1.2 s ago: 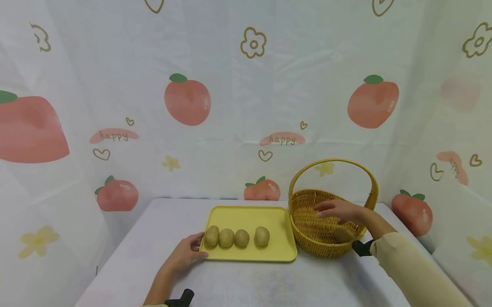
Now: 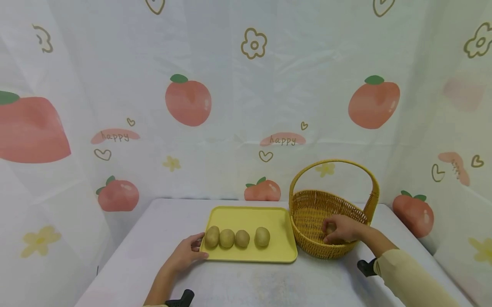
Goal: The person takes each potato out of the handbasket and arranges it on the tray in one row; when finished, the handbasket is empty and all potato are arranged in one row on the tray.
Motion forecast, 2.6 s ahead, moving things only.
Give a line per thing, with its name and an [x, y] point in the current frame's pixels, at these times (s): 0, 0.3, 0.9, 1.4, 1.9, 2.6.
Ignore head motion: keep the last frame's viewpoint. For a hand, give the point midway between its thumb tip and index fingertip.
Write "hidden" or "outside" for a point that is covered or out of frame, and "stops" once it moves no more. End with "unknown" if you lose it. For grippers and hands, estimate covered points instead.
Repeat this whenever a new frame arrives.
brown potato: [331, 229] [328, 223] [293, 221] [276, 237] [272, 237] [270, 235]
right hand: [324, 239] [320, 228] [284, 223] [269, 239] [266, 241] [264, 237]

